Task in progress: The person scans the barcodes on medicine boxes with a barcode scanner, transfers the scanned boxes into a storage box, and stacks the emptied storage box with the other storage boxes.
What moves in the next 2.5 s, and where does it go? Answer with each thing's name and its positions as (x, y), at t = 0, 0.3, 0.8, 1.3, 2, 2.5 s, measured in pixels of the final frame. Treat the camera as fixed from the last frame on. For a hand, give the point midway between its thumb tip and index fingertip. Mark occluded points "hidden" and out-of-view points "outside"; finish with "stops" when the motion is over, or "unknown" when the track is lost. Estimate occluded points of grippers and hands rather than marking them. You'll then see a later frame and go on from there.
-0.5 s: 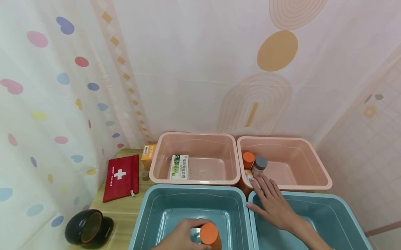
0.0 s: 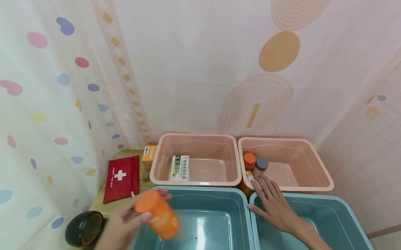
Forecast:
orange bottle with orange cap: (158, 214) (112, 216) (119, 218) (118, 213) (123, 197) (200, 149)
left hand: (149, 196) (105, 199) (113, 207) (111, 208) (112, 186) (192, 141)

